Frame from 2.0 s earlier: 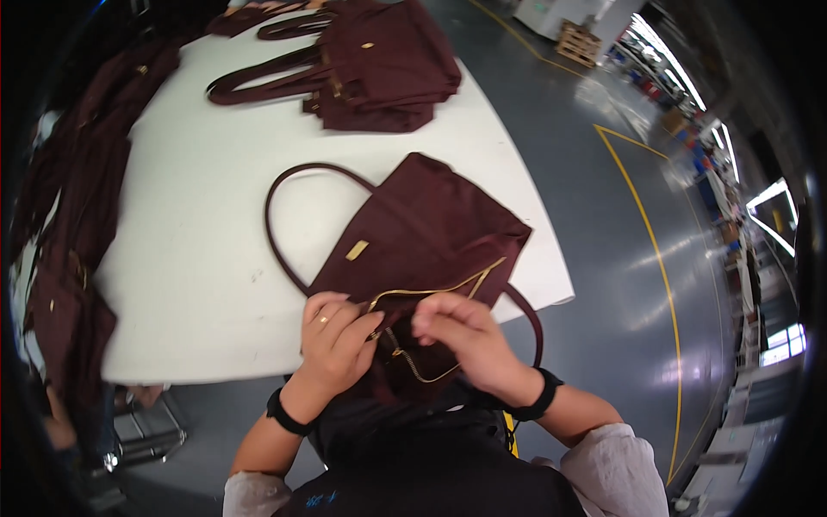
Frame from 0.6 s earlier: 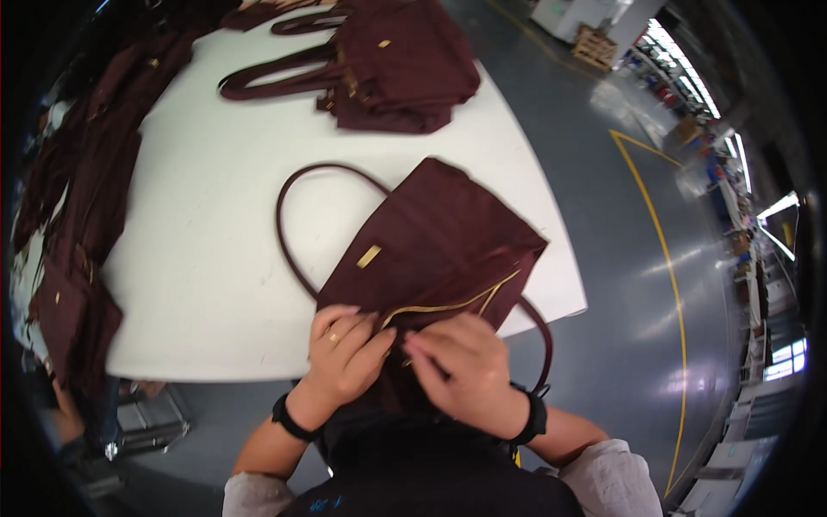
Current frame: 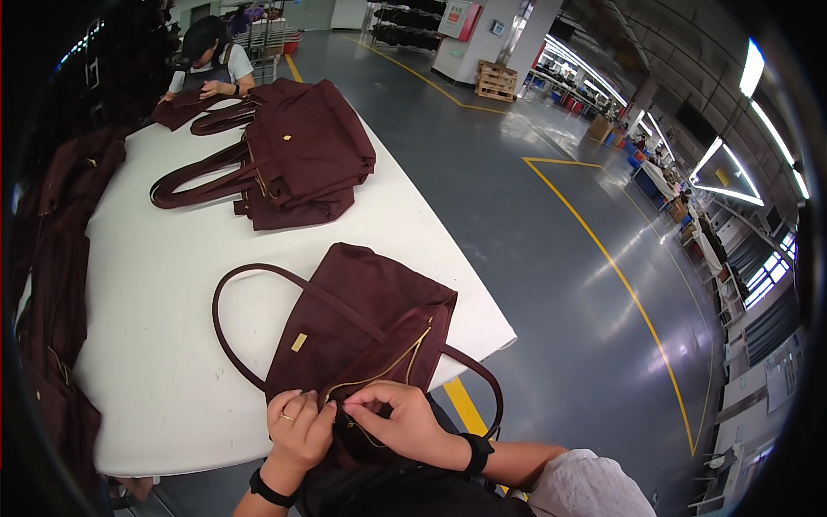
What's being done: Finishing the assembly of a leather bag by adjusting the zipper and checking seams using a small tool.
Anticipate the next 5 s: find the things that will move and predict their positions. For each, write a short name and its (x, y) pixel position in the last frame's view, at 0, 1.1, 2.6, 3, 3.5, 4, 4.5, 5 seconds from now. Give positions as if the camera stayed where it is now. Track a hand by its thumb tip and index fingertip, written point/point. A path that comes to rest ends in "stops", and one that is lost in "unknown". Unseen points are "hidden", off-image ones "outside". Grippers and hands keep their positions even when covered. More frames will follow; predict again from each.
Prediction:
burgundy tote bag with gold zipper: (362, 346) (340, 354) (362, 339) (347, 340) (336, 350) stops
right hand: (349, 410)/(350, 402) (353, 398)/(352, 391) (343, 401)/(342, 393) (345, 392)/(348, 384) (345, 391)/(347, 381) (352, 394)/(353, 387) (351, 398)/(347, 393) (353, 398)/(348, 393)

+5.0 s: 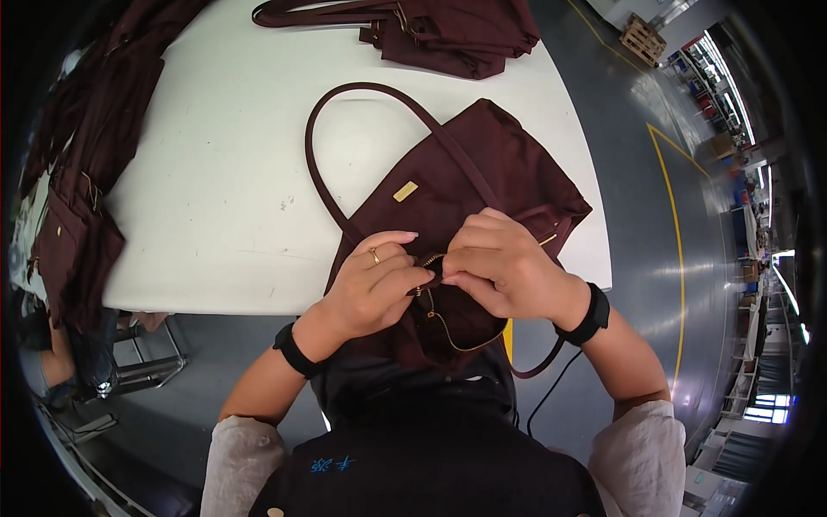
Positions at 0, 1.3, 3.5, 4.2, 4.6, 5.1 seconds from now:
left hand: (413, 279)/(428, 271) (414, 287)/(424, 280) (417, 288)/(419, 280) (413, 289)/(411, 280) (415, 290)/(413, 280) (416, 291)/(418, 282)
right hand: (455, 278)/(454, 269) (459, 294)/(462, 285) (445, 324)/(447, 295) (443, 324)/(443, 291) (450, 317)/(448, 289) (453, 315)/(445, 291)

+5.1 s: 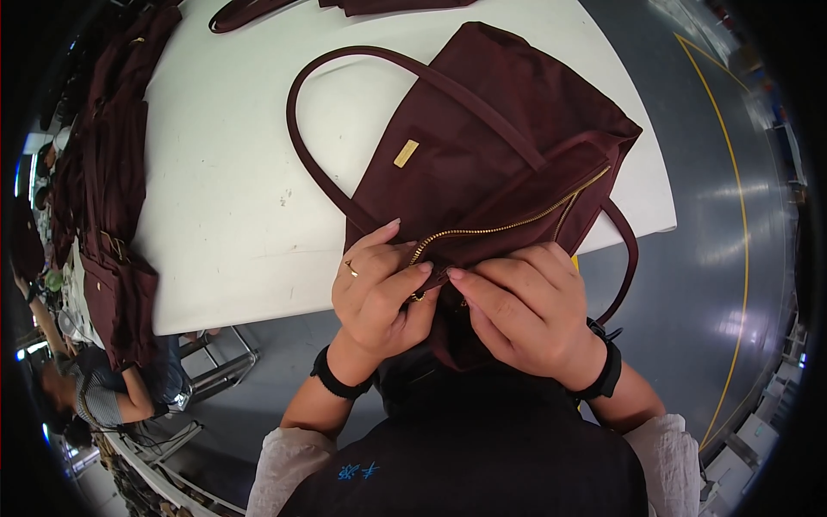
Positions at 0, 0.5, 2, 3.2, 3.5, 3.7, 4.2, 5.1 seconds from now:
burgundy tote bag with gold zipper: (481, 174) (480, 174) (467, 187) (440, 146) (314, 145) (273, 151) (257, 186) (69, 273)
left hand: (435, 271)/(428, 265) (436, 269)/(434, 261) (466, 310)/(484, 287) (431, 291)/(386, 227) (219, 246)/(220, 225) (194, 268)/(205, 247) (222, 292)/(264, 252) (80, 312)/(84, 317)
right hand: (481, 295)/(460, 273) (465, 278)/(473, 264) (551, 344)/(555, 328) (327, 64)/outside (605, 1)/outside (505, 72)/(497, 37) (404, 182)/(437, 170) (484, 198)/(466, 188)

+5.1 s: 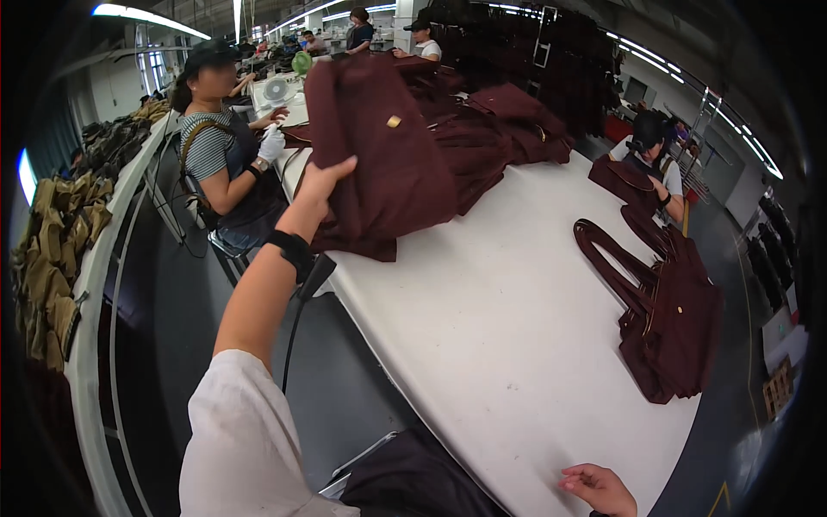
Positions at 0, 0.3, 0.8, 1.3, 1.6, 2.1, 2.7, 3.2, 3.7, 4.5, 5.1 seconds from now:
burgundy tote bag with gold zipper: (381, 145) (371, 175) (360, 188) stops
burgundy tote bag with gold zipper: (685, 313) (685, 313) (685, 313) (686, 325) (680, 333) (675, 358) (602, 444) (568, 436) (592, 443) (591, 473) (583, 461)
left hand: (348, 162)/(332, 158) (368, 209)/(342, 174) (464, 403)/(479, 371) (468, 402)/(480, 371) (467, 402)/(480, 372) (472, 399)/(484, 369) (529, 423)/(533, 395) (518, 390)/(517, 337) (565, 387)/(591, 378) (542, 439)/(560, 419) (545, 404)/(539, 393)
right hand: (567, 484)/(562, 473) (580, 468)/(582, 456) (656, 385)/(677, 361) (657, 368)/(665, 366) (652, 368)/(658, 375) (658, 361)/(666, 374) (607, 451)/(627, 429) (580, 446)/(586, 431) (594, 460)/(604, 434) (575, 482)/(590, 457) (587, 464)/(597, 464)

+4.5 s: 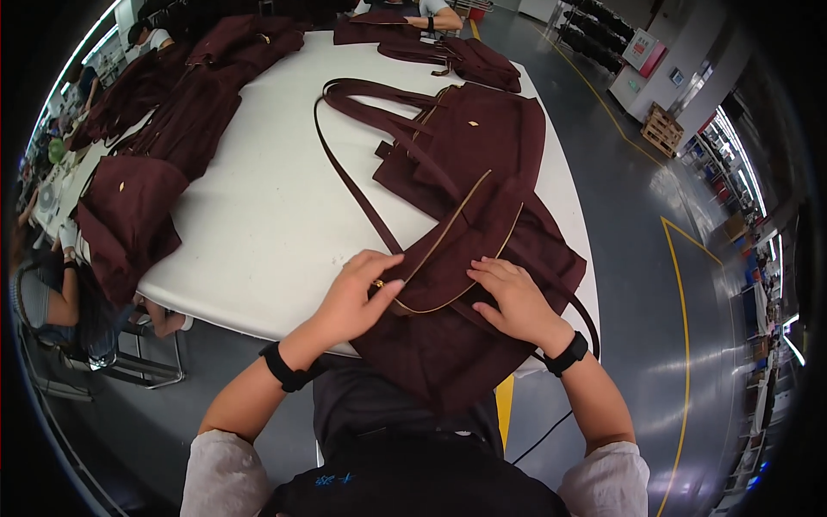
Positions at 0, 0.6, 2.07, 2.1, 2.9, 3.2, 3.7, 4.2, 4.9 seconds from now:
burgundy tote bag with gold zipper: (468, 291) (458, 283) (473, 277) (474, 277) (457, 256) (452, 258) (456, 262) (469, 269) (492, 281)
left hand: (400, 289)/(403, 260) (387, 255)/(379, 249) (418, 303)/(430, 284) (424, 305)/(435, 284) (406, 287)/(424, 264) (408, 295)/(415, 256) (417, 305)/(421, 262) (442, 319)/(447, 286) (461, 334)/(464, 300)
right hand: (481, 305)/(473, 272) (476, 280)/(489, 274) (496, 323)/(489, 291) (498, 325)/(490, 294) (500, 312)/(496, 269) (490, 306)/(495, 263) (506, 316)/(534, 284) (484, 344)/(494, 316) (499, 349)/(506, 332)

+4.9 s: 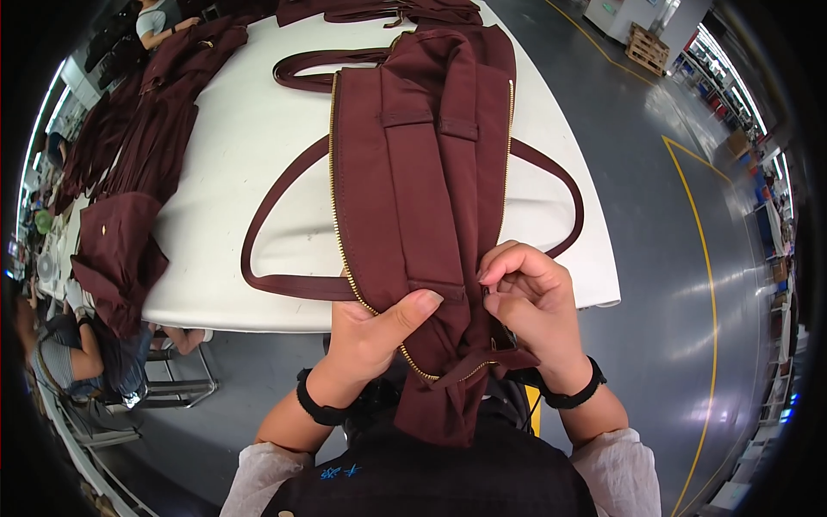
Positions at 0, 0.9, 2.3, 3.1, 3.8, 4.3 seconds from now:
burgundy tote bag with gold zipper: (426, 226) (426, 230) (437, 229) (449, 206) (454, 218) (440, 229)
left hand: (429, 294)/(428, 253) (430, 297)/(425, 244) (423, 293)/(430, 246) (432, 292)/(437, 246) (429, 274)/(433, 230) (403, 255)/(417, 222)
right hand: (488, 303)/(489, 282) (484, 304)/(486, 283) (472, 300)/(479, 290) (480, 307)/(487, 300) (465, 303)/(475, 290) (448, 288)/(457, 276)

